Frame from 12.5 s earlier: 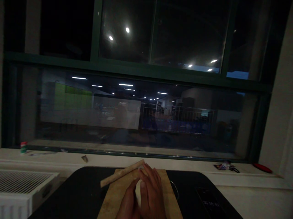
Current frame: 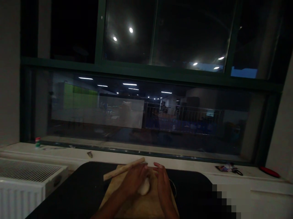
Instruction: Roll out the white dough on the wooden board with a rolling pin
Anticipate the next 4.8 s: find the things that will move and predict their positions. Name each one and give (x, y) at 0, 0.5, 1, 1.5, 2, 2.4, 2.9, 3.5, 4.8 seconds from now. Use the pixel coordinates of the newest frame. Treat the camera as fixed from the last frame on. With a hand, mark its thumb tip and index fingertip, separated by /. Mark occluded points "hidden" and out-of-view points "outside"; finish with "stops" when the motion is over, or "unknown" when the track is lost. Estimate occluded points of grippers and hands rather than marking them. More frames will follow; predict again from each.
wooden rolling pin: (125, 168) (135, 154) (146, 172) (147, 179) (142, 194) (140, 202) (141, 184) (141, 168) (141, 178)
white dough: (145, 187) (143, 186) (143, 186) (143, 186) (141, 191) (140, 194) (140, 184) (141, 171) (141, 179)
left hand: (145, 169)/(149, 166) (135, 158)/(135, 161) (134, 140)/(133, 136) (137, 169)/(139, 169) (133, 188)/(138, 180) (132, 202)/(135, 187) (135, 175)/(138, 173) (134, 156)/(133, 162) (133, 169)/(135, 170)
right hand: (161, 168)/(155, 165) (153, 167)/(147, 167) (159, 168)/(156, 176) (159, 172)/(157, 175) (153, 185)/(152, 183) (152, 195)/(152, 188) (151, 171)/(150, 174) (150, 157)/(152, 163) (154, 171)/(153, 176)

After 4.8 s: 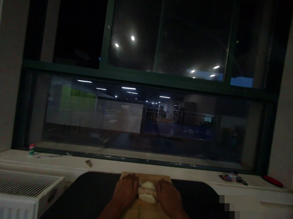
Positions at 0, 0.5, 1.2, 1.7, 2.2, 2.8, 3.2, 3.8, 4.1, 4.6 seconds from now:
wooden rolling pin: (147, 192) (145, 211) (146, 197) (145, 194) (148, 209) (148, 213) (147, 197) (146, 179) (145, 176) (145, 180)
white dough: (147, 193) (146, 205) (146, 204) (147, 194) (149, 203) (150, 209) (149, 202) (149, 184) (148, 175) (149, 179)
left hand: (137, 180)/(139, 181) (134, 211)/(137, 195) (133, 194)/(137, 187) (134, 190)/(138, 182) (138, 213)/(140, 198) (140, 218)/(140, 199) (139, 187)/(141, 186) (138, 164)/(137, 169) (138, 160)/(135, 168) (136, 172)/(138, 170)
right hand: (159, 183)/(158, 188) (158, 204)/(156, 197) (159, 181)/(158, 184) (158, 179)/(155, 179) (161, 198)/(160, 188) (161, 201)/(160, 194) (157, 181)/(156, 185) (153, 166)/(155, 171) (155, 162)/(156, 167) (157, 171)/(154, 173)

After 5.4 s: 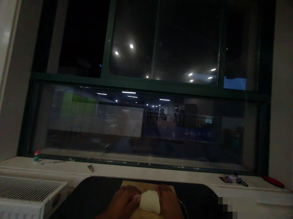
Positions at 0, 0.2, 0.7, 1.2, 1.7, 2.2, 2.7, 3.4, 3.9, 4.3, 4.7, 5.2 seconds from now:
wooden rolling pin: (147, 199) (147, 202) (151, 202) (157, 182) (159, 183) (165, 180) (166, 179) (153, 211) outside outside (151, 211) outside
white dough: (150, 202) (151, 204) (151, 210) (154, 212) (156, 214) (161, 214) (160, 218) (152, 209) (152, 212) (152, 214) (152, 212) (153, 214)
left hand: (141, 197)/(143, 199) (141, 203)/(142, 201) (138, 210)/(149, 202) unknown
right hand: (159, 192)/(155, 191) (159, 193)/(156, 194) (157, 207)/(158, 196) (162, 185)/(161, 198) (163, 185)/(163, 196) (167, 182)/(167, 195) (170, 181)/(167, 194) (164, 197)/(164, 205) (166, 209)/(166, 217) (169, 217)/outside (162, 193)/(160, 192) (165, 211)/(164, 200)

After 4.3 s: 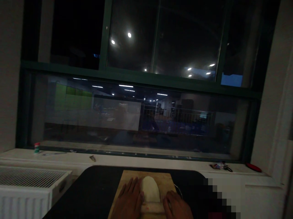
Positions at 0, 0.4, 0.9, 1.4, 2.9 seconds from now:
wooden rolling pin: (152, 208) (150, 193) (152, 202) (151, 207) (151, 195)
left hand: (143, 195)/(142, 181) (141, 186)/(142, 179) (147, 194)/(142, 182) (145, 204)/(142, 189) (139, 200)/(142, 189)
right hand: (166, 197)/(164, 202) (159, 178)/(157, 178) (162, 192)/(161, 184) (165, 195)/(162, 193) (162, 177)/(160, 181)

